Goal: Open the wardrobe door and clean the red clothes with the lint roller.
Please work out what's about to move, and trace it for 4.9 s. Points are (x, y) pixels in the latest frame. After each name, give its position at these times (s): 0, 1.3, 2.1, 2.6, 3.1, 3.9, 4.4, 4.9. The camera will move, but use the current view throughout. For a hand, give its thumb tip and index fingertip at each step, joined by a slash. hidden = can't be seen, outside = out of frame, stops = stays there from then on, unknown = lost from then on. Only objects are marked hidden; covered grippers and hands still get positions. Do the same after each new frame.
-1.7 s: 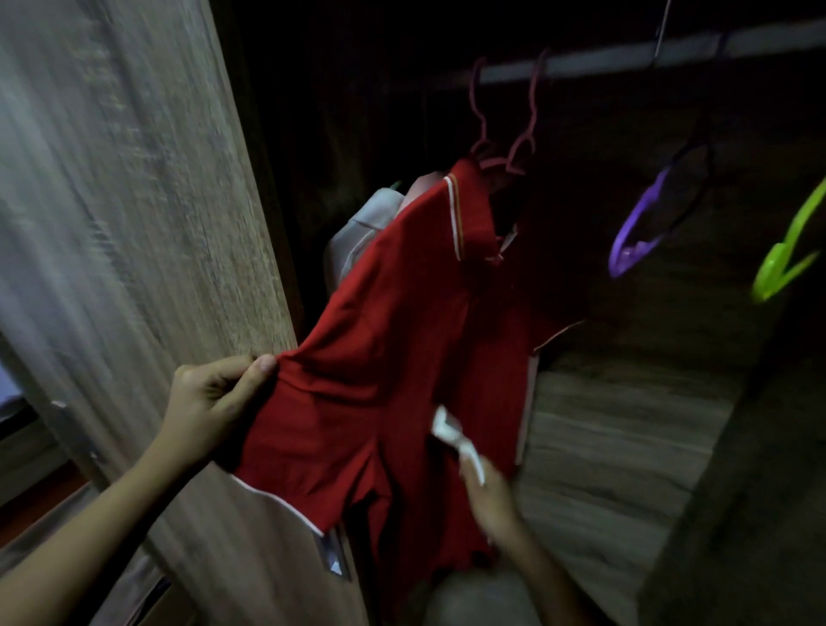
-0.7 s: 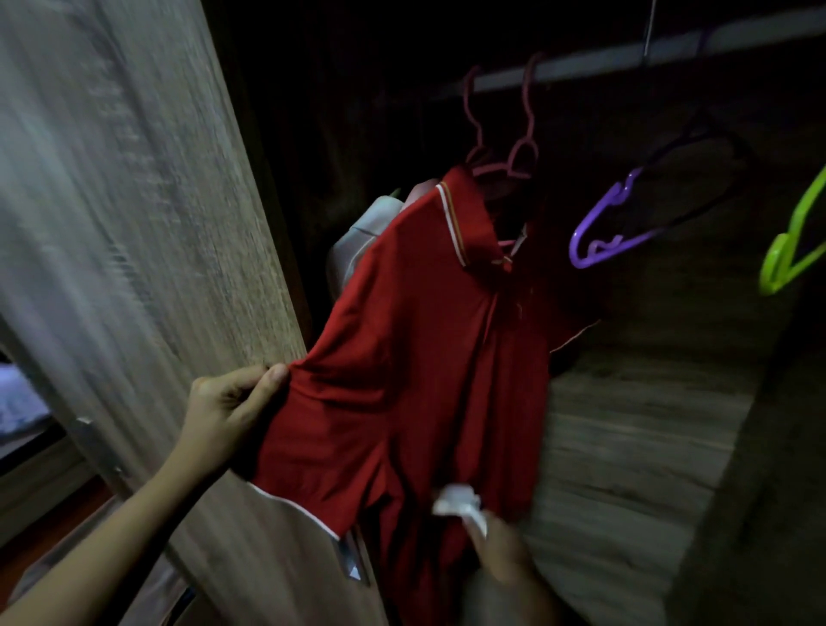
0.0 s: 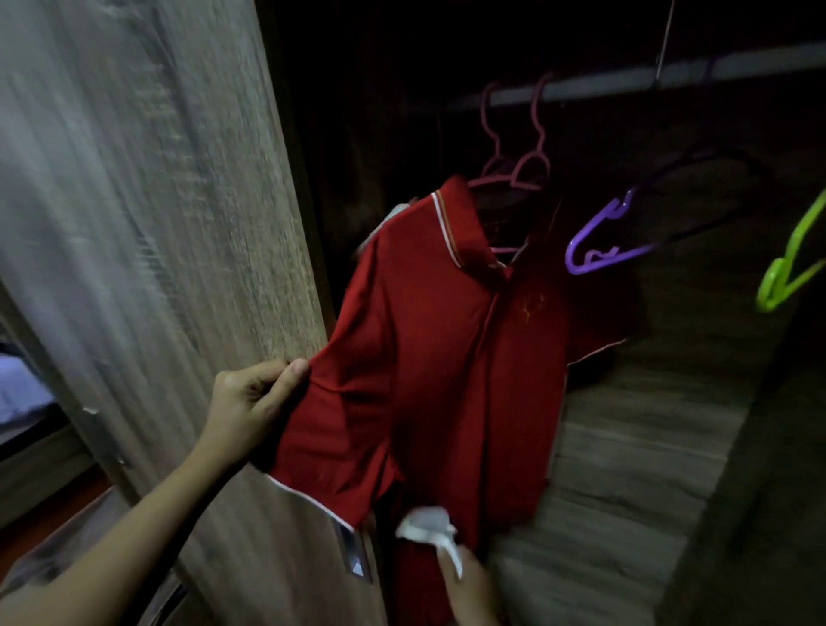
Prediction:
white lint roller: (432, 532) (421, 320) (436, 436) (471, 287) (467, 377) (457, 464) outside hidden
red polo shirt with white trim: (445, 381) (417, 395) (454, 372) (436, 381) (434, 389) (461, 377) (511, 431) (511, 431)
left hand: (299, 360)/(288, 393) (299, 360)/(284, 392) (301, 356)/(289, 397) (303, 361)/(282, 402) (301, 362)/(281, 402) (350, 471)/(332, 484) outside unknown
right hand: (439, 488)/(439, 491) (431, 352)/(428, 363) (455, 422)/(455, 394) (476, 353)/(478, 358) (474, 404)/(469, 409) (474, 500)/(470, 527) outside unknown

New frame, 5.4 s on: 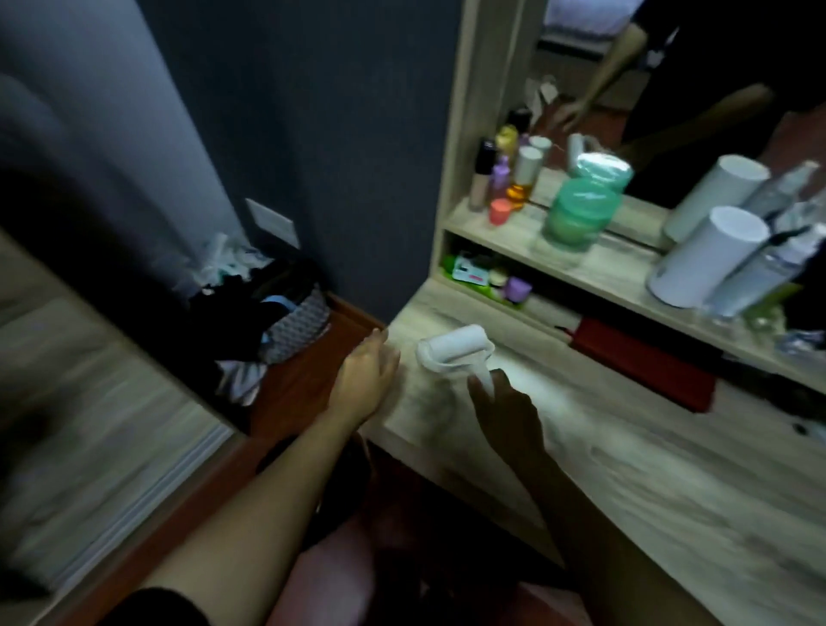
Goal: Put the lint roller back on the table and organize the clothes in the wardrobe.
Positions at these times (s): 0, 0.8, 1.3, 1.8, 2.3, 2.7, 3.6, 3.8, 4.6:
white lint roller: (460, 354) (515, 349) hidden hidden hidden hidden hidden hidden hidden
left hand: (399, 352)/(386, 329) (437, 316)/(422, 295) outside unknown
right hand: (476, 373)/(488, 374) (496, 349)/(510, 340) outside unknown

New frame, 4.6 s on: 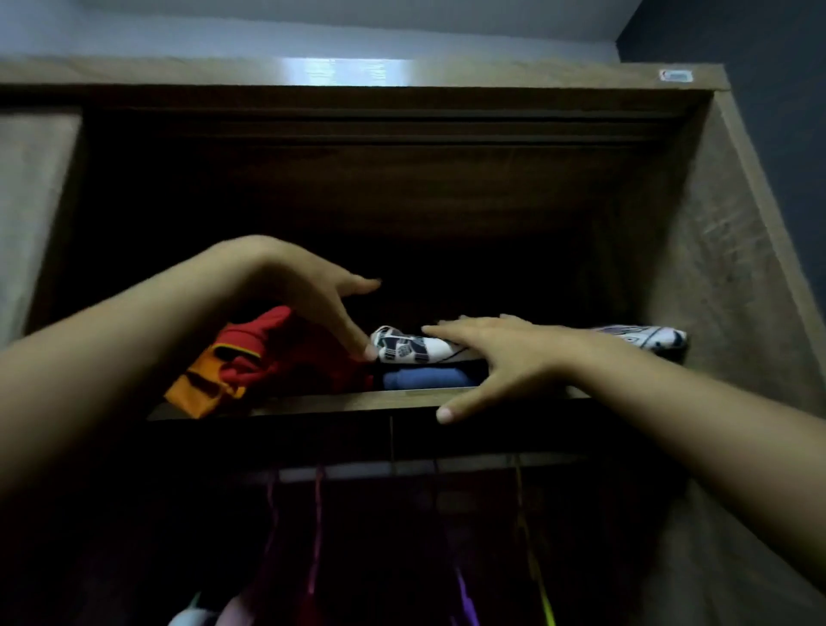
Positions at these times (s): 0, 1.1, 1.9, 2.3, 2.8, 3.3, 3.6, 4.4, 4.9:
folded black-and-white patterned garment: (516, 336) (539, 357) stops
red polo shirt with yellow trim: (284, 351) (345, 356) (257, 207) (115, 344) hidden hidden hidden hidden hidden
left hand: (366, 363)/(374, 286) (376, 403)/(364, 336) (276, 205)/(269, 186) (179, 290)/(172, 290) outside outside outside outside outside
right hand: (436, 415)/(418, 322) (446, 411)/(404, 335) (386, 426)/(422, 293) unknown

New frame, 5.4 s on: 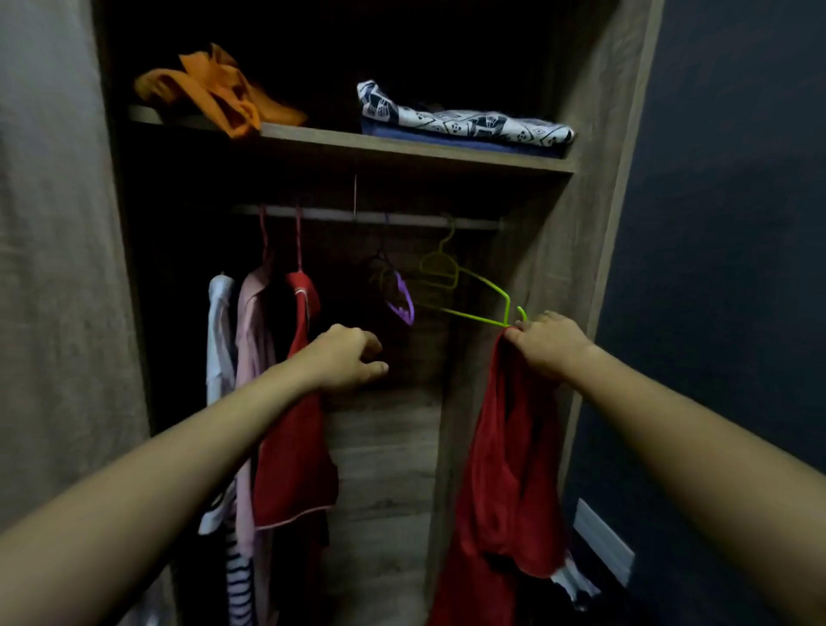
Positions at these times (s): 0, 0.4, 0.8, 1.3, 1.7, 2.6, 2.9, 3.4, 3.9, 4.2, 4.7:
red polo shirt with yellow trim: (506, 497) (513, 453) (508, 442) (510, 457) (496, 471) (448, 560) (456, 534) (414, 587) (392, 577) (355, 588) (369, 560)
purple plastic hanger: (399, 294) (399, 294) (415, 304) (403, 260) (349, 304) (364, 360) (375, 359) (413, 391) (388, 377) (360, 374) (362, 359)
left hand: (388, 361)/(379, 340) (406, 286)/(389, 292) (429, 276)/(414, 270) (413, 292)/(401, 274) (273, 333)/(272, 337) (343, 435)/(335, 397) (312, 528)/(342, 468) (342, 483)/(354, 424) (268, 422)/(246, 409) (228, 409)/(225, 398) (228, 417)/(212, 420)
right hand: (519, 337)/(508, 329) (529, 350)/(510, 331) (528, 350)/(508, 327) (529, 348)/(510, 328) (521, 354)/(504, 309) (434, 347)/(417, 310) (460, 340)/(436, 308) (464, 396)/(449, 370) (456, 398)/(432, 358) (461, 385)/(448, 372) (454, 364)/(450, 365)

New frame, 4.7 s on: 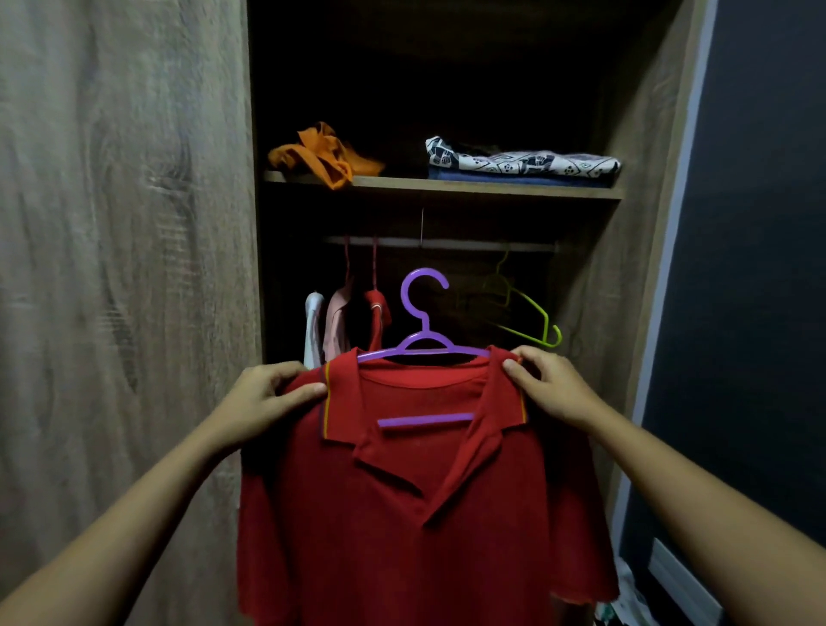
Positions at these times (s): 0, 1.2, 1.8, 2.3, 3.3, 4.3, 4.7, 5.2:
red polo shirt with white trim: (377, 323) (394, 289) (400, 284) (359, 309) stops
red polo shirt with yellow trim: (426, 503) (461, 327) (445, 335) (426, 411) stops
purple plastic hanger: (425, 356) (453, 261) (443, 269) hidden hidden hidden hidden hidden
orange T-shirt: (324, 156) (324, 156) (324, 156) (293, 151) (356, 162) (393, 375) (382, 378) (367, 392)
left hand: (329, 389)/(314, 395) (386, 324)/(372, 304) (394, 310)/(378, 301) (390, 136)/(377, 127) (374, 164)/(362, 155) (319, 242)/(290, 240) (275, 306)/(284, 271) (263, 269)/(296, 273)
right hand: (502, 367)/(499, 367) (450, 284)/(440, 274) (431, 288)/(433, 288) (420, 213)/(424, 180) (413, 190)/(430, 134) (401, 262)/(408, 247) (410, 275)/(427, 280) (387, 293)/(407, 292)

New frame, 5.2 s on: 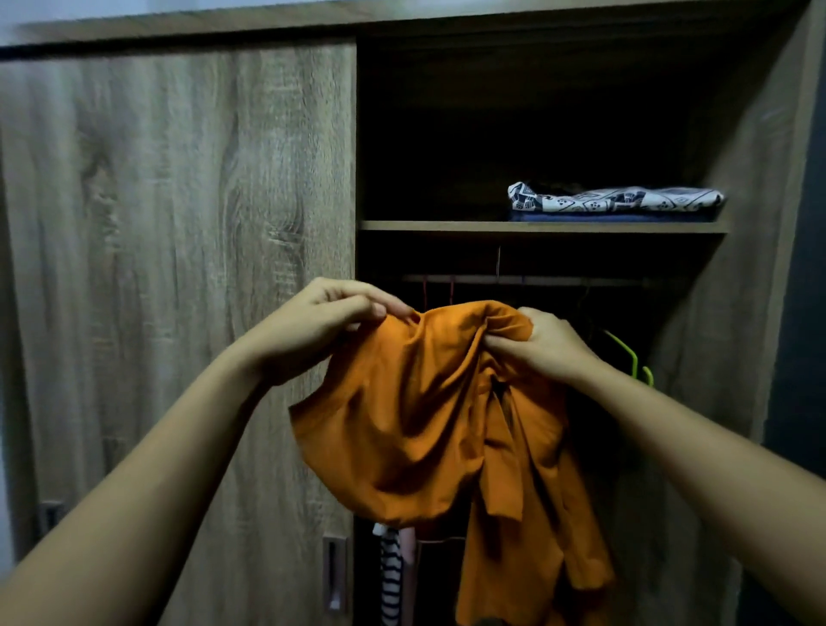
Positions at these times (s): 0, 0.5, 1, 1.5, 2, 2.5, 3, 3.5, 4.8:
orange T-shirt: (458, 432) (427, 473) (434, 490) (478, 505) (484, 529) (511, 550) (476, 579) (518, 577) (499, 570)
left hand: (381, 318)/(412, 322) (437, 316)/(427, 326) (429, 356)/(445, 349) (425, 378)/(432, 396) (417, 411)/(440, 394) (405, 369)/(400, 364) (448, 393)/(454, 424) (509, 396)/(515, 389) (416, 380)/(399, 384)
right hand: (482, 336)/(499, 334) (475, 328)/(473, 341) (478, 349)/(471, 347) (485, 359)/(478, 351) (520, 347)/(524, 359) (545, 342)/(535, 343) (561, 362)/(552, 360) (514, 359)/(503, 350) (552, 455)/(607, 471)

